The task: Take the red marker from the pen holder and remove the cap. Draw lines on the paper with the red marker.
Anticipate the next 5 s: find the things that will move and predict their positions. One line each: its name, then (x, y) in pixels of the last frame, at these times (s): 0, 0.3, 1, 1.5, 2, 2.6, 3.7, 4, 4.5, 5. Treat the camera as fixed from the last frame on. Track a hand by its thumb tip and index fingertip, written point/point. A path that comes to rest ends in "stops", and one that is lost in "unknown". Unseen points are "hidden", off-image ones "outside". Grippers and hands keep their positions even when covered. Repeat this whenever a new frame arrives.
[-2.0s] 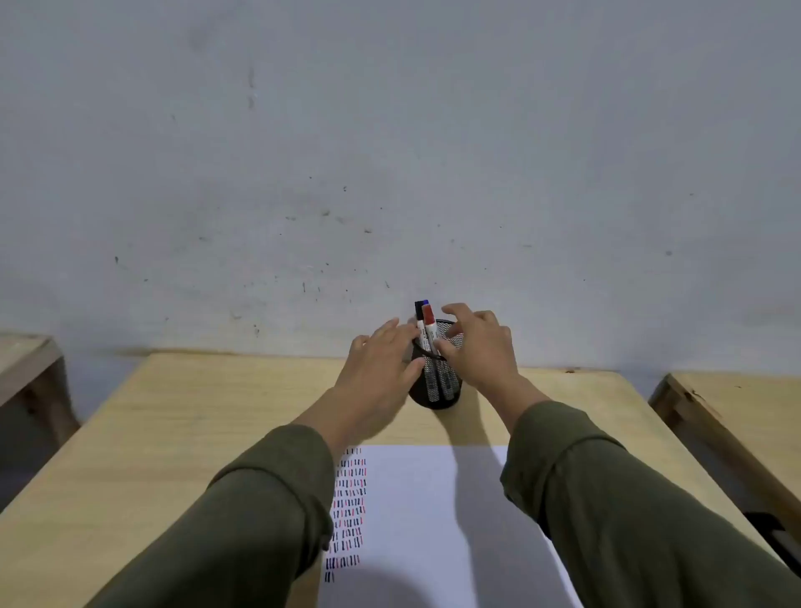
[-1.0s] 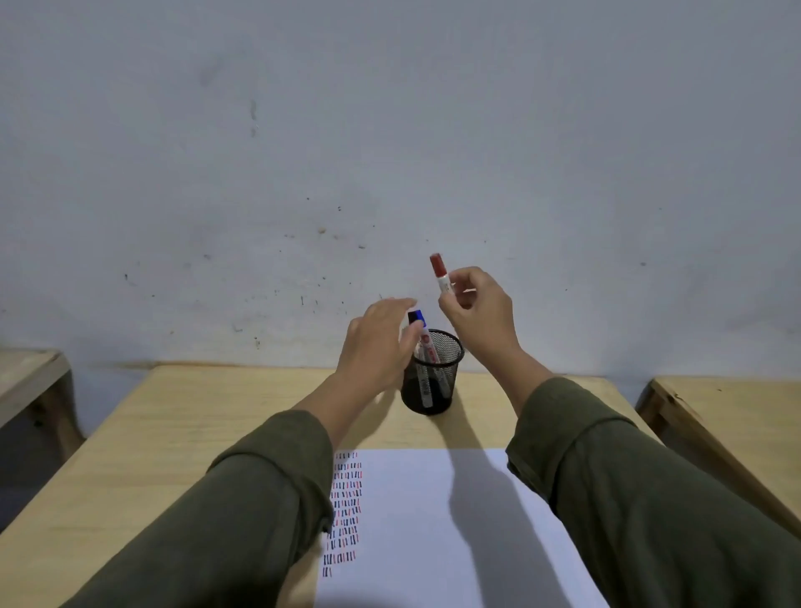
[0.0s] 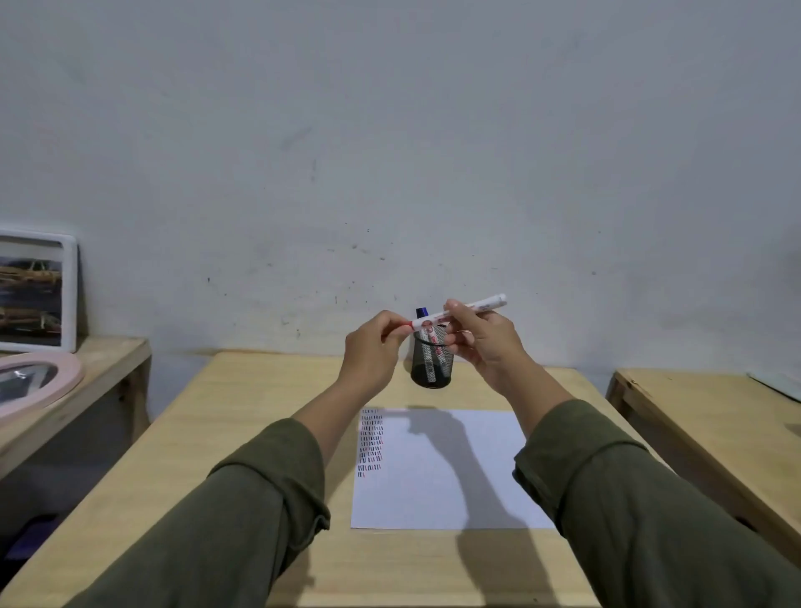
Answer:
red marker: (453, 312) (460, 313) (441, 332) (429, 355) (430, 362) (422, 371) (411, 444) (411, 444) (413, 444) (428, 396)
red marker cap: (407, 326) (410, 321) (383, 342) (355, 372) (332, 397) stops
left hand: (404, 325)/(410, 326) (405, 317)/(413, 320) (369, 328)/(387, 357) (334, 378)/(329, 377) (336, 403)/(345, 396) (336, 400)/(320, 392) (360, 487)/(337, 431) (361, 486)/(336, 431) (362, 486)/(338, 432) (339, 410)/(333, 385)
right hand: (446, 304)/(445, 312) (440, 306)/(432, 311) (420, 329)/(410, 331) (411, 352)/(403, 354) (416, 363)/(408, 363) (407, 369)/(398, 371) (386, 452)/(385, 458) (386, 453)/(384, 459) (389, 452)/(388, 458) (404, 404)/(402, 400)

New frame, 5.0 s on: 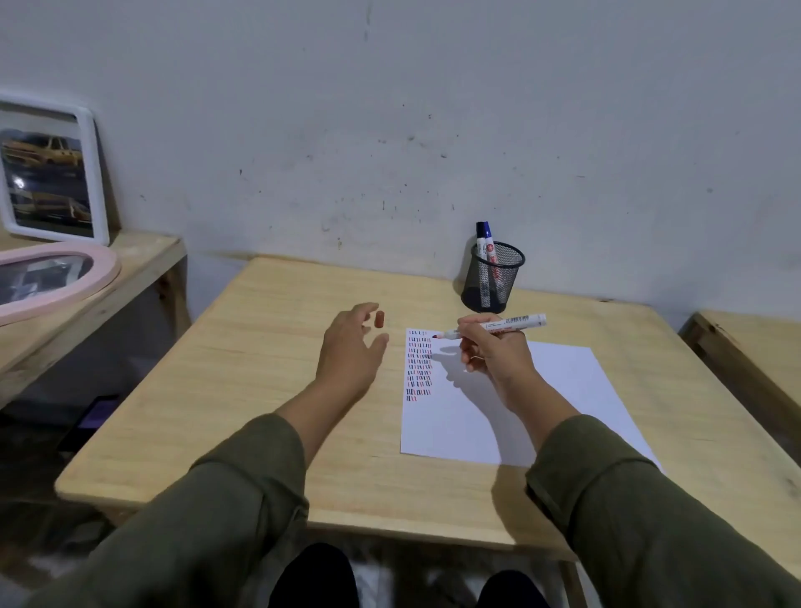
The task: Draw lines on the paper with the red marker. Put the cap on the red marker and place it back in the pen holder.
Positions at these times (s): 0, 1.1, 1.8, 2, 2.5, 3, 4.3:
red marker: (492, 327) (492, 285) (514, 293) (529, 293) (497, 285) (542, 217) hidden
red marker cap: (379, 318) (418, 293) (446, 302) (458, 302) (441, 263) (547, 182) hidden
left hand: (386, 333)/(378, 305) (411, 283)/(400, 273) (444, 286)/(445, 302) (455, 292)/(453, 300) (434, 257)/(436, 250) (483, 232)/(472, 223) (488, 251)/(476, 239)
right hand: (459, 333)/(459, 328) (456, 290)/(456, 286) (470, 294)/(470, 297) (479, 292)/(477, 299) (523, 263)/(479, 276) (511, 232)/(550, 173) (494, 246)/(485, 219)

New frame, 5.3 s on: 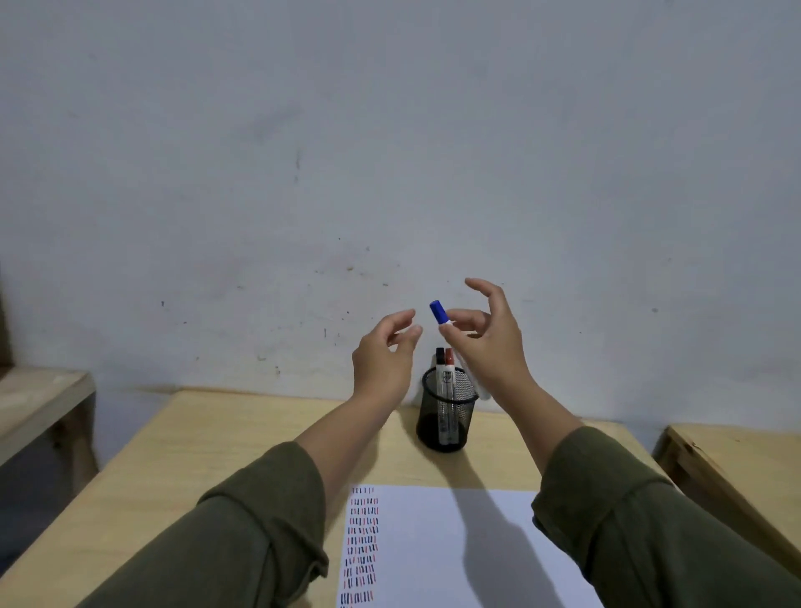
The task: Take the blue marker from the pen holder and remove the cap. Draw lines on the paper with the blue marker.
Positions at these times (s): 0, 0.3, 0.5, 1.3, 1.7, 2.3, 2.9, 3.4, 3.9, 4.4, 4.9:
blue marker: (457, 343) (422, 383) (413, 402) (436, 390) (434, 391) (428, 405) (423, 414) (438, 449) (450, 453) (449, 459) (439, 521)
blue marker cap: (438, 312) (399, 361) (380, 391) (373, 424) (372, 426) (360, 414) (338, 414) (298, 473) (306, 486) (315, 496) (310, 514)
left hand: (417, 324)/(415, 309) (408, 355)/(413, 345) (384, 376)/(389, 370) (370, 406)/(372, 411) (368, 412)/(370, 415) (360, 396)/(363, 404) (322, 394)/(347, 419) (291, 467)/(297, 446) (314, 489)/(292, 454) (318, 506)/(290, 458) (325, 573)/(293, 518)
right hand: (443, 326)/(461, 284) (411, 375)/(420, 331) (405, 395)/(416, 373) (405, 388)/(474, 320) (409, 384)/(426, 360) (408, 396)/(395, 404) (399, 401)/(385, 409) (414, 436)/(403, 442) (430, 440)/(419, 449) (426, 447)/(417, 456) (405, 517)/(399, 525)

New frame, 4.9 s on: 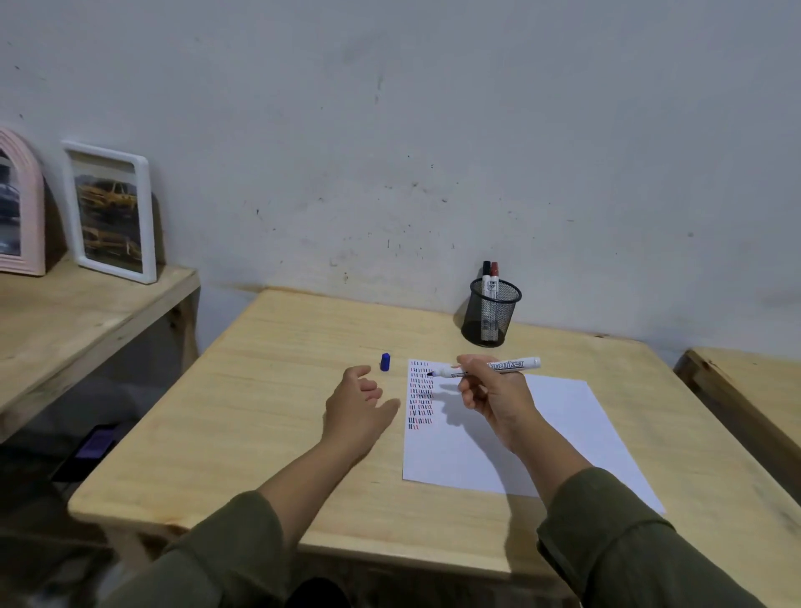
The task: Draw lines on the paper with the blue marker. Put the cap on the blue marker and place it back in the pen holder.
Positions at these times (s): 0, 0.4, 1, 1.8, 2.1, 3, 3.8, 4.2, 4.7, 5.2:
blue marker: (486, 367) (476, 403) (471, 408) (475, 408) (490, 393) (492, 330) (504, 323) (508, 327) (478, 323) (520, 253)
blue marker cap: (384, 362) (384, 362) (384, 362) (384, 362) (384, 362) (407, 342) (451, 327) (452, 322) (444, 283) (541, 225)
left hand: (399, 398)/(371, 366) (413, 441)/(400, 414) (414, 435)/(396, 408) (415, 434)/(396, 407) (407, 414)/(393, 393) (401, 334)/(404, 330) (446, 320)/(447, 325) (445, 317)/(446, 317) (443, 282)/(443, 275) (484, 282)/(482, 268)
right hand: (460, 363)/(456, 366) (450, 401)/(447, 408) (448, 407)/(440, 415) (454, 403)/(445, 410) (462, 386)/(458, 392) (464, 330)/(462, 333) (472, 325)/(473, 326) (474, 321)/(472, 322) (478, 317)/(467, 314) (517, 257)/(546, 202)

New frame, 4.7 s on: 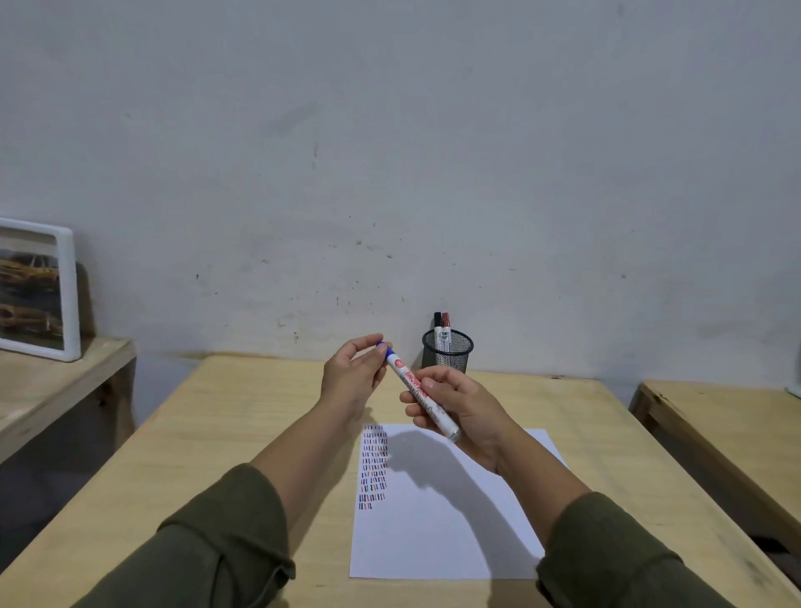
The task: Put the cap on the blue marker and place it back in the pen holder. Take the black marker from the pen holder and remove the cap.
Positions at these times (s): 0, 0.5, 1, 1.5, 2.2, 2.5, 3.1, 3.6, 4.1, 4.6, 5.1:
blue marker: (419, 392) (462, 312) (455, 326) (438, 349) stops
blue marker cap: (384, 349) (481, 281) (461, 303) (429, 321) stops
black marker: (438, 342) (438, 342) (438, 342) (438, 342) (445, 346) (444, 323) (443, 350) (406, 349) (452, 385) (444, 384) (451, 395)
black marker cap: (437, 320) (437, 320) (437, 320) (437, 320) (443, 319) (454, 297) (421, 311) (353, 351) (390, 391) (385, 398) (394, 409)
left hand: (386, 346)/(386, 338) (432, 338)/(430, 323) (435, 345)/(431, 338) (437, 343)/(432, 338) (438, 343)/(432, 338) (434, 326)/(433, 326) (420, 295)/(425, 287) (350, 338)/(352, 337) (387, 387)/(391, 377) (376, 386)/(388, 384) (384, 389)/(400, 400)
right hand: (422, 382)/(411, 380) (462, 311)/(484, 257) (455, 329)/(458, 287) (450, 337)/(444, 304) (435, 330)/(438, 313) (448, 307)/(465, 284) (421, 315)/(436, 298) (430, 354)/(438, 348) (426, 378)/(422, 386) (420, 378)/(417, 390) (428, 388)/(429, 405)

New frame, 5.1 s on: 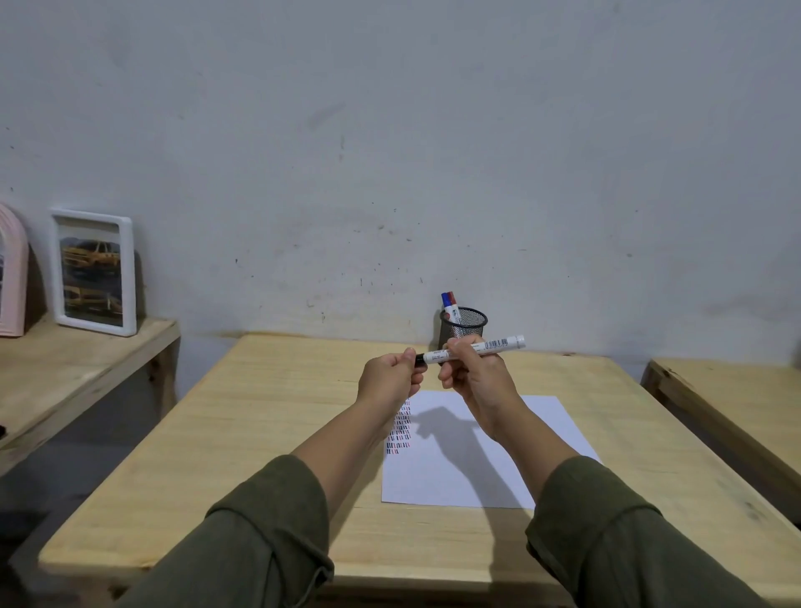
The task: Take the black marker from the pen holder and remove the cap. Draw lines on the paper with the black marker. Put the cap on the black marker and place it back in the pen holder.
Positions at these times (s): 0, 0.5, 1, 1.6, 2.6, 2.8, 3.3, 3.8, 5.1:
black marker: (468, 351) (469, 356) (458, 356) (457, 370) (459, 403) (452, 419) (447, 425) (446, 425) (464, 383)
black marker cap: (418, 361) (418, 364) (404, 363) (354, 373) (350, 419) (350, 419) (350, 419) (350, 419) (364, 389)
left hand: (409, 347)/(422, 358) (410, 352)/(417, 376) (404, 344)/(411, 369) (366, 371)/(365, 372) (372, 436)/(353, 411) (393, 476)/(379, 450) (392, 476)/(381, 455) (393, 474)/(381, 454) (375, 388)/(372, 379)
right hand: (448, 343)/(449, 355) (449, 350)/(452, 360) (437, 350)/(436, 357) (436, 363)/(436, 367) (436, 404)/(431, 402) (428, 423)/(427, 428) (425, 429)/(420, 438) (424, 428)/(419, 437) (436, 381)/(435, 388)

